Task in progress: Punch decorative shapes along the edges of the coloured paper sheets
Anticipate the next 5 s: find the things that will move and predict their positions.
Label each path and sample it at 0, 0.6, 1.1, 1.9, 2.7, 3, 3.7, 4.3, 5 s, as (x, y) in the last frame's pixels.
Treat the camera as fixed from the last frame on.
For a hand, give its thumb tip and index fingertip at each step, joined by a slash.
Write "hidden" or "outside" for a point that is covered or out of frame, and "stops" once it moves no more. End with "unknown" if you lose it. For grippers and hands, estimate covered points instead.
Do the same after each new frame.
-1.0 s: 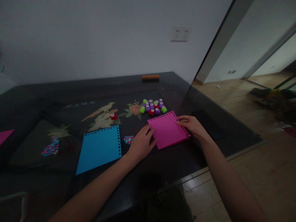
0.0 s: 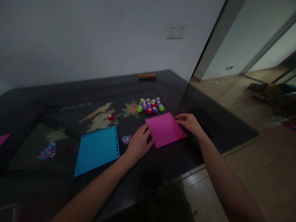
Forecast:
blue paper sheet with punched edges: (98, 149) (98, 149) (98, 149) (98, 149) (100, 148) (100, 148) (93, 145) (102, 136) (101, 138)
left hand: (154, 138)/(153, 129) (154, 138)/(153, 129) (153, 135)/(153, 127) (84, 131)/(89, 127) (93, 143)/(92, 131) (93, 144)/(92, 132) (84, 134)/(84, 131) (95, 143)/(100, 133) (95, 146)/(102, 134)
right hand: (175, 122)/(175, 119) (175, 122)/(175, 120) (175, 120)/(175, 119) (177, 111)/(178, 112) (114, 133)/(112, 125) (114, 135)/(111, 127) (111, 130)/(114, 129) (113, 116)/(118, 116) (112, 115)/(116, 115)

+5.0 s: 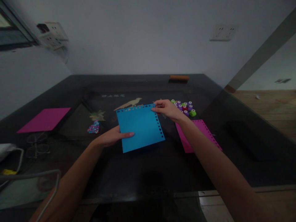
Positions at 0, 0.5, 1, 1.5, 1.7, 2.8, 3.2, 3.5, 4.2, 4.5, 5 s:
blue paper sheet with punched edges: (140, 128) (135, 120) (115, 106) (114, 107) (115, 107) (135, 119) (138, 120) (138, 120) (140, 121) stops
red craft punch: (142, 111) (142, 111) (142, 111) (142, 111) (144, 112) (166, 128) (164, 129) (164, 127) (167, 127) stops
left hand: (134, 133)/(136, 125) (132, 127)/(131, 125) (123, 115)/(119, 113) (123, 114)/(119, 115) (124, 114)/(122, 114) (141, 127)/(138, 133) (144, 130)/(138, 139) (144, 131)/(139, 140) (146, 134)/(141, 144) stops
right hand: (151, 110)/(153, 110) (153, 103)/(152, 109) (153, 113)/(152, 113) (146, 113)/(139, 109) (145, 116)/(142, 111) (161, 133)/(163, 125) (164, 131)/(163, 126) (164, 129)/(162, 124) (166, 128)/(163, 125) stops

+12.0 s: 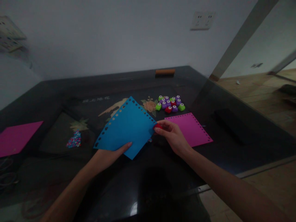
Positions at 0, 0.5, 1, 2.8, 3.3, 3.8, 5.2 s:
blue paper sheet with punched edges: (127, 128) (125, 127) (126, 127) (127, 128) (121, 125) (120, 153) (126, 169)
red craft punch: (158, 127) (156, 127) (156, 127) (159, 128) (158, 128) (160, 129) (167, 160)
left hand: (130, 141)/(122, 127) (127, 139)/(121, 127) (128, 138)/(121, 128) (127, 141)/(122, 131) (125, 139)/(121, 130) (122, 146)/(126, 140) (108, 154)/(122, 145)
right hand: (154, 129)/(155, 125) (152, 130)/(152, 123) (152, 131)/(152, 124) (154, 131)/(154, 125) (154, 133)/(155, 122) (155, 140)/(157, 121) (173, 169)/(170, 165)

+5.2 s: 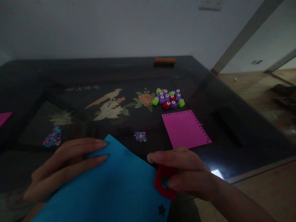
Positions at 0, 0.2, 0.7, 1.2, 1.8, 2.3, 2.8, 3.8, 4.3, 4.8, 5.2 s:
blue paper sheet with punched edges: (109, 191) (110, 191) (109, 194) (101, 194) (102, 206) (104, 217) (100, 221) outside outside outside outside
red craft punch: (166, 181) (165, 181) (162, 186) (161, 177) (128, 169) (125, 171) (122, 175) (123, 181) (123, 182) (126, 180) (122, 185)
left hand: (86, 167)/(103, 158) (85, 166)/(106, 157) (82, 164)/(110, 157) unknown
right hand: (172, 191)/(171, 199) (169, 190)/(162, 194) (176, 190)/(165, 194) (167, 184)/(160, 182) (135, 169)/(130, 167) (138, 170)/(133, 170) (134, 173)/(127, 166) (136, 180)/(136, 181) (136, 179)/(135, 182) (139, 178)/(137, 180) (137, 178)/(132, 176)

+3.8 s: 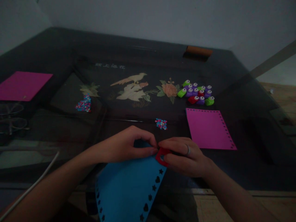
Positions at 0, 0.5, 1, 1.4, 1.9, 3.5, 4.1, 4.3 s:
blue paper sheet with punched edges: (129, 187) (130, 188) (129, 188) (130, 191) (129, 192) (99, 155) (102, 143) (103, 139)
red craft punch: (163, 157) (164, 157) (164, 157) (166, 159) (166, 158) (176, 88) (185, 86) (191, 85)
left hand: (156, 152)/(158, 155) (157, 153)/(157, 156) (157, 153)/(157, 156) (159, 155)/(158, 158) (158, 155)/(157, 158) (166, 142)/(176, 139) (160, 136)/(168, 135) (157, 131)/(164, 130)
right hand: (165, 160)/(164, 161) (166, 160)/(164, 161) (166, 159)/(166, 160) (168, 159)/(164, 156) (168, 160)/(167, 162) (174, 83)/(175, 84) (177, 89)/(175, 89) (167, 118)/(162, 117)

